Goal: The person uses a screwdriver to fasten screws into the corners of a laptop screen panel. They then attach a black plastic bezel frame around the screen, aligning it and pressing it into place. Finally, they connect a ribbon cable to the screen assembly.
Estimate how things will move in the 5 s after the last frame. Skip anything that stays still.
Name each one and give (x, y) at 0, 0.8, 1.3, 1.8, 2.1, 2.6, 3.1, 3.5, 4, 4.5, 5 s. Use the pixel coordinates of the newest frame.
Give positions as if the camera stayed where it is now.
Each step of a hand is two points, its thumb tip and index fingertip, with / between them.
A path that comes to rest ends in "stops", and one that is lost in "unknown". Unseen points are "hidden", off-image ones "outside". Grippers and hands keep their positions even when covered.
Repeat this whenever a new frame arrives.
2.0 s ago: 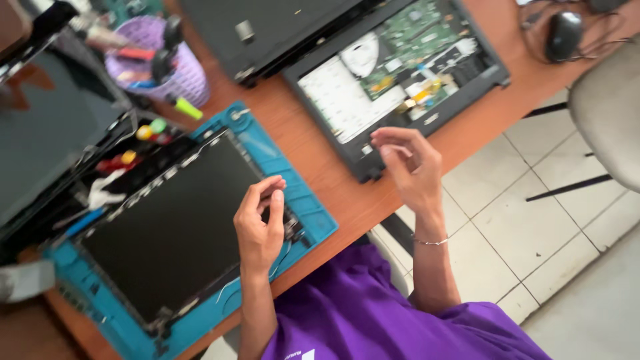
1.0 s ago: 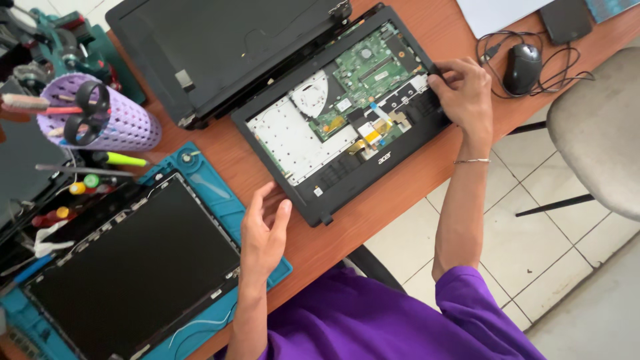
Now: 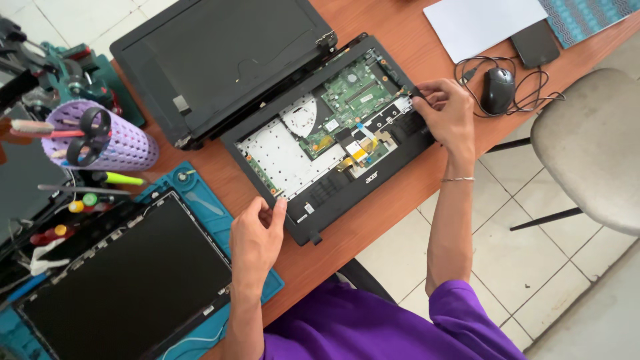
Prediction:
black plastic Acer bezel frame: (328, 138) (227, 208) (169, 277) (145, 290) (136, 295) (129, 291) (129, 290) (131, 295) (123, 299) stops
left hand: (283, 200)/(270, 220) (149, 289)/(151, 283) outside outside outside outside outside outside outside outside outside
right hand: (416, 100)/(421, 85) (344, 164)/(342, 148) (270, 218)/(267, 204) (253, 231)/(248, 215) (248, 227)/(241, 209) (236, 239)/(229, 209) (236, 233)/(230, 208) (237, 235)/(229, 210) (232, 245)/(226, 217) (236, 239)/(229, 223) (238, 245)/(226, 232)

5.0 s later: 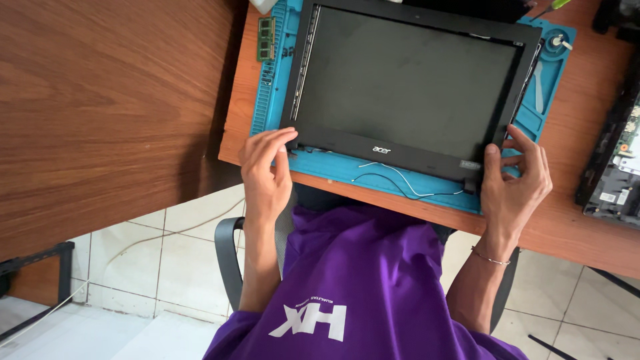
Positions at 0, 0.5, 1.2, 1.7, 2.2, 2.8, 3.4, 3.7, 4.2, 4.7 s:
left hand: (283, 145)/(293, 133) (280, 143)/(293, 133) (281, 147)/(290, 137) (280, 147)/(296, 141) (286, 154)/(296, 141) (291, 158)/(289, 134) (290, 155)/(289, 136) (299, 161)/(292, 134) (308, 154)/(303, 134) (431, 171)/(448, 158)
right hand: (493, 151)/(508, 131) (490, 150)/(508, 129) (494, 152)/(511, 134) (491, 152)/(511, 133) (490, 149)/(506, 132) (489, 151)/(506, 130) (493, 151)/(506, 135) (493, 152)/(506, 133) (504, 166)/(510, 147) (490, 196)/(494, 171)

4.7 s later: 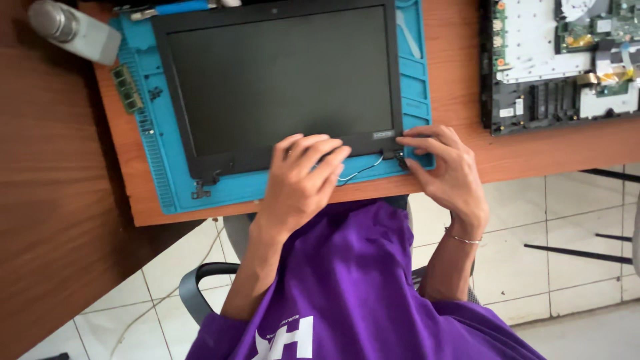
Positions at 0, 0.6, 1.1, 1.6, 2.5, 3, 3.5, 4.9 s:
black plastic Acer bezel frame: (280, 82) (281, 80) (281, 80) (281, 80) (278, 86) (277, 88) (277, 99) (281, 114)
laptop screen panel assembly: (280, 82) (280, 82) (280, 82) (280, 82) (280, 82) (280, 82) (277, 99) (281, 114)
left hand: (339, 166)/(347, 149) (361, 169)/(379, 152) (369, 164)/(367, 162) (361, 168)/(376, 159) (375, 169)/(374, 145) (357, 169)/(362, 146) (156, 102)/(142, 86) (134, 92)/(144, 117)
right hand: (408, 162)/(400, 138) (404, 164)/(394, 150) (408, 163)/(394, 152) (407, 164)/(396, 152) (414, 151)/(399, 143) (393, 113)/(403, 93) (382, 98)/(396, 82) (387, 65)/(380, 57)

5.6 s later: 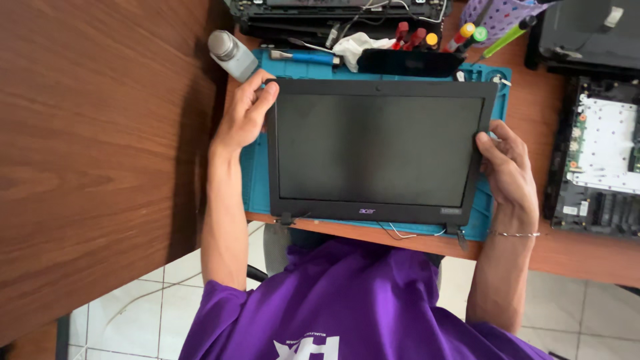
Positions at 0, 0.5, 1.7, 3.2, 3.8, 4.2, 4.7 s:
black plastic Acer bezel frame: (375, 150) (380, 154) (380, 156) (375, 163) stops
laptop screen panel assembly: (375, 150) (380, 154) (380, 156) (374, 163) stops
left hand: (276, 84)/(274, 97) (280, 85)/(273, 104) (322, 99)/(322, 98) (389, 107)/(369, 111) (414, 110)/(395, 113) (422, 109)/(400, 111) (430, 111)/(410, 115)
right hand: (479, 134)/(476, 128) (493, 137)/(482, 126) (493, 109)/(476, 109) (485, 115)/(466, 114) (486, 117)/(467, 118) (484, 117)/(465, 121) (482, 118)/(463, 124)

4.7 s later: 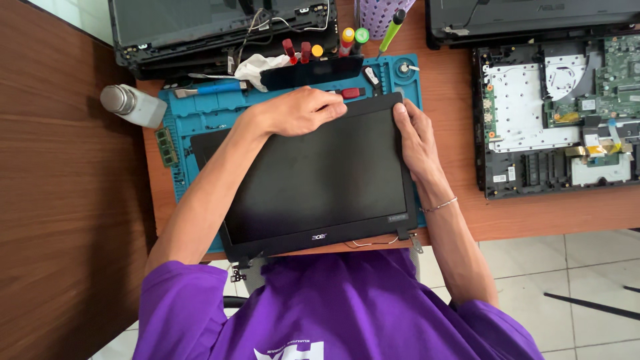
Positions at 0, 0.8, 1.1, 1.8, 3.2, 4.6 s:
left hand: (345, 110)/(332, 117) (362, 112)/(351, 114) (365, 111)/(350, 113) (360, 109)/(344, 115) (387, 105)/(376, 106) (406, 111)/(393, 108)
right hand: (397, 104)/(384, 113) (394, 105)/(384, 118) (395, 105)/(387, 119) (394, 105)/(384, 121) (394, 106)/(385, 122) (392, 140)/(402, 152)

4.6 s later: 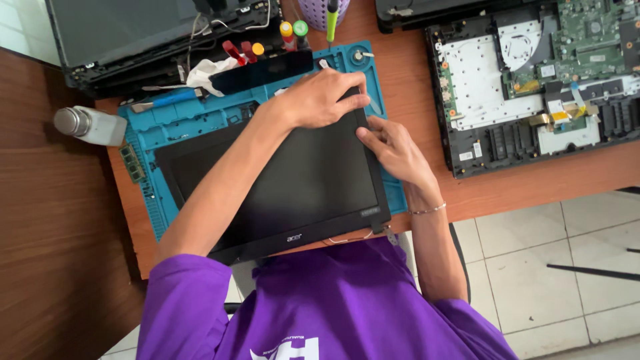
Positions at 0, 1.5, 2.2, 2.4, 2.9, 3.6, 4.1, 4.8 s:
black plastic Acer bezel frame: (274, 178) (278, 180) (275, 176) (275, 175) (275, 172) (276, 173) (276, 165) (276, 161)
laptop screen panel assembly: (274, 178) (278, 180) (275, 176) (275, 175) (275, 172) (276, 173) (276, 165) (276, 161)
left hand: (366, 100)/(353, 98) (366, 128)/(361, 122) (359, 117)/(352, 111) (366, 143)/(363, 138) (371, 167)/(364, 161) (377, 194)/(370, 188) (376, 193)/(379, 174) (363, 204)/(369, 194)
right hand: (357, 130)/(369, 142) (368, 160)/(381, 173) (372, 171)/(383, 190) (371, 170)/(384, 189) (370, 173)/(374, 182) (377, 201)/(377, 209) (380, 190)/(382, 202) (386, 181)/(384, 203)

